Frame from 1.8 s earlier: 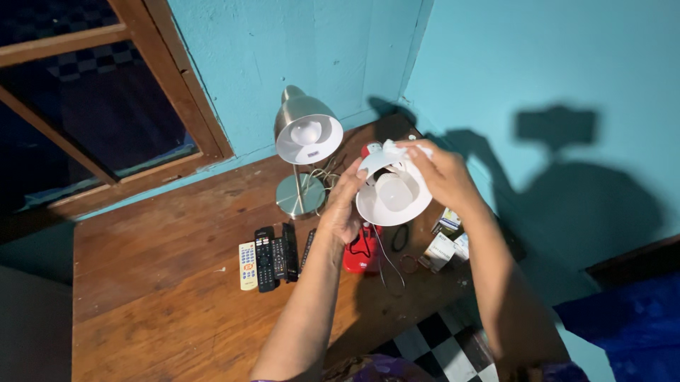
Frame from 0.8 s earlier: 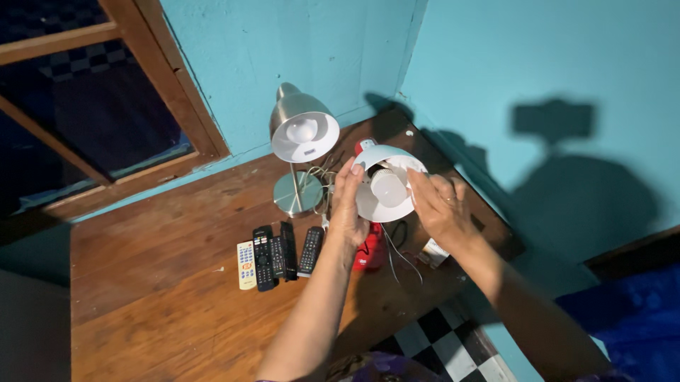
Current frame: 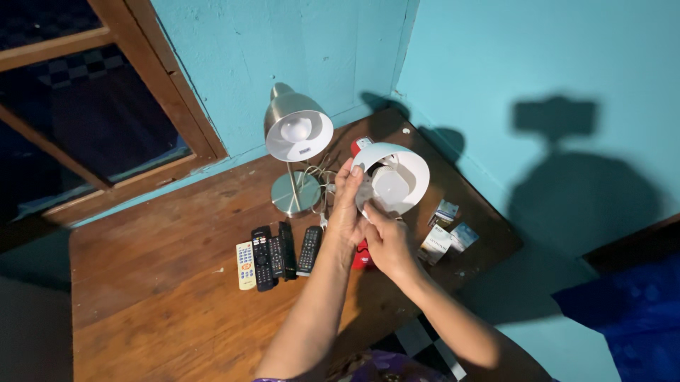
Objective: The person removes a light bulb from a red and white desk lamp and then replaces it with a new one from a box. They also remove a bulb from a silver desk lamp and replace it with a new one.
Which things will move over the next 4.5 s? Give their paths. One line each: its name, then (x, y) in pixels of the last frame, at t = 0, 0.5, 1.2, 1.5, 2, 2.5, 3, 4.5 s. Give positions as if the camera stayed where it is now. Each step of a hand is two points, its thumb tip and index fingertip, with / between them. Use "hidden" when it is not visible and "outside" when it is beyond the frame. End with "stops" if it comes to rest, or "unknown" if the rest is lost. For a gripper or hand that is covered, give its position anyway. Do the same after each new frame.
red and white desk lamp: (389, 191) (385, 188) (388, 188) (386, 192) (381, 196) (374, 208) (381, 197) (383, 202)
crumpled white tissue: (367, 197) (379, 181) (361, 197) (362, 216) (413, 186) (359, 152) (390, 144) (370, 137)
black power cord: (353, 241) (353, 241) (353, 241) (353, 241) (353, 241) (335, 258) (350, 234) (354, 249)
left hand: (356, 170)/(356, 158) (355, 173)/(355, 160) (356, 171)/(357, 160) (353, 168)/(356, 158) (354, 168)/(358, 160) (355, 183)/(365, 168) (355, 187)/(358, 148) (359, 187)/(355, 189)
right hand: (369, 222)/(367, 201) (390, 171)/(385, 163) (359, 208)/(351, 170) (369, 228)/(358, 187) (428, 220)/(411, 198) (360, 178)/(349, 163) (403, 146)/(386, 143) (389, 144)/(376, 141)

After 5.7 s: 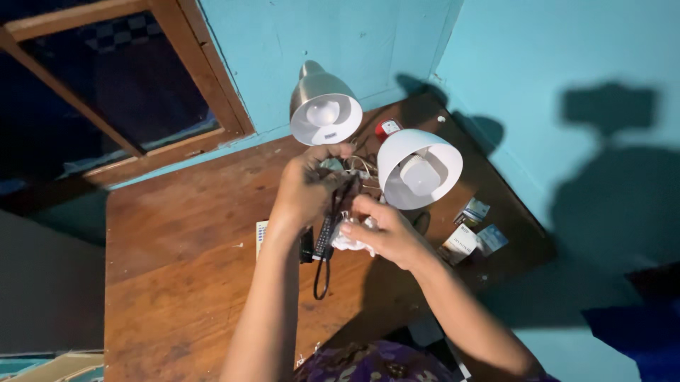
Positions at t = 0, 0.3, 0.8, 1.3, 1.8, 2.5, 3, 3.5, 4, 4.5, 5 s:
red and white desk lamp: (414, 178) (414, 178) (414, 178) (414, 178) (414, 178) (414, 178) (414, 178) (414, 178) (420, 184) (428, 168) (429, 161)
crumpled white tissue: (354, 236) (355, 231) (354, 205) (350, 207) (339, 232) (368, 213) (355, 229) (358, 233) hidden hidden hidden
black power cord: (329, 233) (324, 232) (342, 191) (328, 175) (288, 199) (333, 224) (338, 193) (343, 194) (359, 188) (380, 176) (367, 198)
left hand: (346, 173)/(350, 152) (320, 168)/(331, 148) (337, 161)/(354, 145) (330, 170)/(342, 147) (252, 166)/(274, 172) (359, 235)/(342, 209) (335, 192)/(344, 192) (352, 183)/(351, 175) (394, 193)/(358, 171) (403, 157)/(394, 161) (373, 162)/(374, 172)
right hand: (346, 228)/(344, 221) (342, 208)/(339, 211) (348, 183)/(347, 174) (336, 179)/(330, 176) (321, 234)/(325, 198) (354, 213)/(357, 197) (356, 212)/(358, 197) (362, 213)/(356, 204) (396, 185)/(396, 174) (410, 157)/(409, 149) (421, 169)/(420, 165)

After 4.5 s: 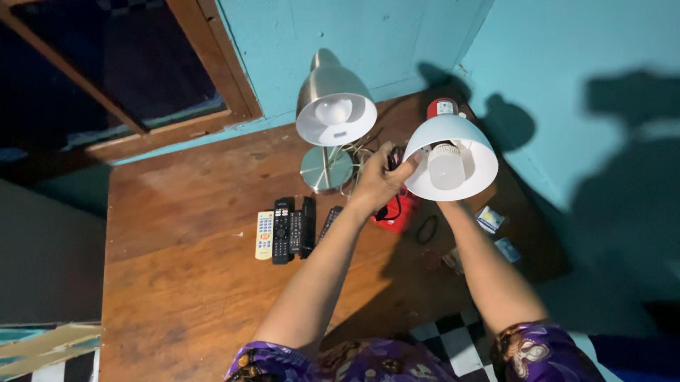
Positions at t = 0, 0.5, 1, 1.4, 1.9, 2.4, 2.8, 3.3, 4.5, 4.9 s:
red and white desk lamp: (444, 170) (445, 162) (445, 163) (441, 152) stops
silver desk lamp: (334, 111) (334, 111) (334, 111) (334, 111) (334, 111) (334, 111) (334, 111) (334, 111) (306, 98) (297, 109)
crumpled white tissue: hidden hidden (396, 224) (406, 231) (417, 246) (442, 229) (434, 235) (355, 251) (345, 178) (346, 194)
black power cord: (393, 175) (380, 194) (357, 215) (365, 216) (409, 219) (436, 220) stops
short black remote: (329, 223) (329, 223) (329, 223) (329, 223) (329, 223) (329, 223) (329, 223) (317, 210) hidden hidden
cream remote: (265, 235) (265, 235) (265, 235) (265, 235) (265, 235) (265, 235) (265, 235) (261, 226) (226, 239) (226, 239)
long black remote with white buttons: (283, 230) (283, 230) (283, 230) (283, 230) (283, 230) (283, 230) (283, 230) (279, 222) (245, 230) (245, 230)
black remote with grey buttons: (296, 231) (296, 231) (296, 231) (296, 231) (296, 231) (296, 231) (296, 231) (292, 215) hidden hidden
slim black remote: (308, 226) (308, 226) (308, 226) (308, 226) (308, 226) (308, 226) (308, 218) (308, 211) hidden hidden
left hand: (419, 157)/(409, 159) (386, 159)/(387, 168) (384, 174)/(377, 180) (390, 171)/(377, 175) (373, 188)/(359, 168) (271, 131)/(287, 106) (338, 212)/(328, 201) (335, 248)/(326, 216) (328, 108)/(334, 91) (332, 126)/(332, 110)
right hand: (424, 153)/(424, 146) (434, 167)/(433, 162) (392, 208)/(390, 200) (403, 214)/(402, 202) (404, 216)/(405, 226) (439, 202)/(434, 208) (434, 203)/(438, 219) (350, 235)/(349, 218) (346, 153)/(368, 115) (345, 169)/(359, 134)

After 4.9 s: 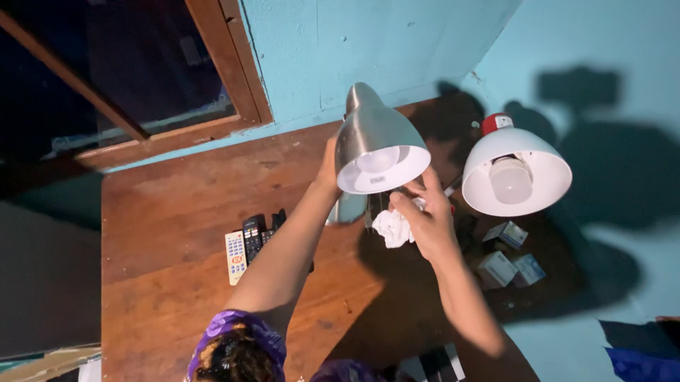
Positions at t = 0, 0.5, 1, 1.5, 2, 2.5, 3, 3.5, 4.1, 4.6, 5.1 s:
silver desk lamp: (378, 151) (419, 211) (427, 224) (452, 251) (459, 259) (450, 258) (454, 249) (456, 253) (459, 257) (462, 257) (468, 258)
crumpled white tissue: (394, 226) (435, 276) (446, 276) (435, 283) (403, 265) (395, 250) (399, 252) (399, 246) (403, 263) stops
small round light bulb: (378, 160) (378, 160) (378, 160) (378, 160) (419, 218) (400, 202) (411, 204) (413, 200) (414, 209) stops
left hand: (369, 144)/(368, 126) (387, 183)/(383, 167) (367, 201)/(360, 177) (351, 199)/(393, 180) (370, 187)/(392, 179) (363, 174)/(389, 168) (368, 174)/(393, 169) (369, 171)/(391, 165) (372, 175)/(395, 165) (374, 176)/(398, 169) (377, 181)/(402, 173)
right hand: (394, 199)/(409, 159) (429, 244)/(435, 206) (437, 239)/(442, 212) (432, 232)/(428, 215) (397, 217)/(420, 190) (380, 211)/(413, 180) (390, 210)/(405, 182) (393, 202)/(401, 191) (393, 218)/(426, 181) (392, 220)/(423, 183) (395, 223)/(425, 191)

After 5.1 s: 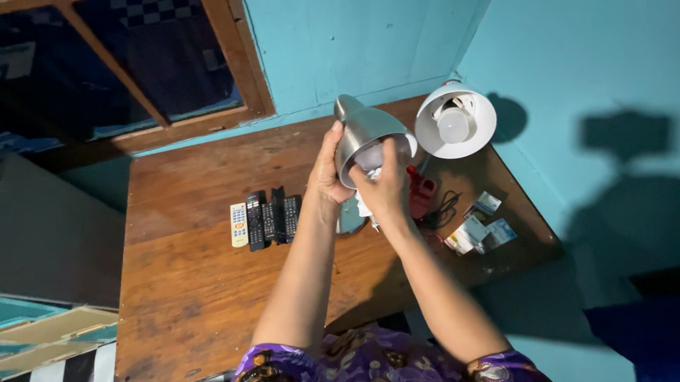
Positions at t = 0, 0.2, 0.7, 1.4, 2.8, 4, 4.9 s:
crumpled white tissue: (364, 204) (363, 207) (366, 204) (363, 207) (372, 182) hidden hidden
small round light bulb: (371, 157) (369, 159) (371, 159) (372, 158) (370, 168) (380, 165) (385, 158)
right hand: (355, 166)/(381, 139) (358, 171)/(380, 136) (354, 167)/(382, 133) (354, 163)/(380, 138) (363, 178)/(376, 140) (366, 173)/(383, 143) (366, 167)/(385, 138)

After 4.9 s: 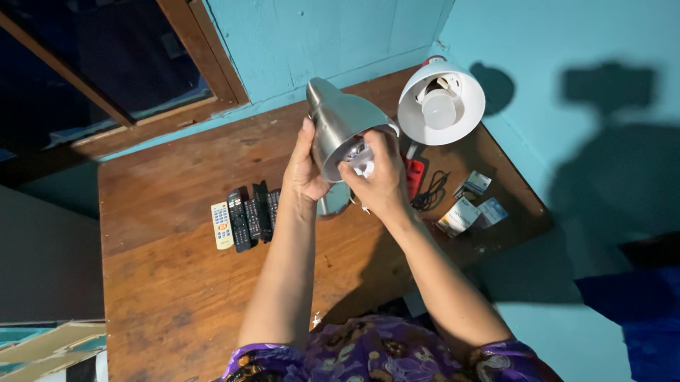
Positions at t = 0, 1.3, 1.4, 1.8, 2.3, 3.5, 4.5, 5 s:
crumpled white tissue: hidden hidden hidden hidden (475, 209) (484, 178) (430, 241) (412, 221)
small round light bulb: (361, 159) (391, 213) (391, 214) (392, 210) (387, 221) (387, 221) (387, 221) hidden
blue and white bulb box: (490, 212) (490, 212) (490, 212) (490, 212) hidden (447, 158) (380, 198) (380, 201)
left hand: (305, 121)/(336, 116) (340, 191)/(346, 185) (334, 192)/(342, 182) (343, 191)/(348, 186) (356, 183)/(359, 177) (440, 221)/(398, 147) (379, 232)/(360, 177) (381, 228)/(363, 178)
right hand: (344, 164)/(360, 132) (388, 231)/(393, 209) (388, 231)/(394, 208) (389, 230)/(396, 204) (465, 203)/(480, 169) (439, 177)/(474, 121) (394, 209)/(400, 176) (395, 217)/(394, 167)

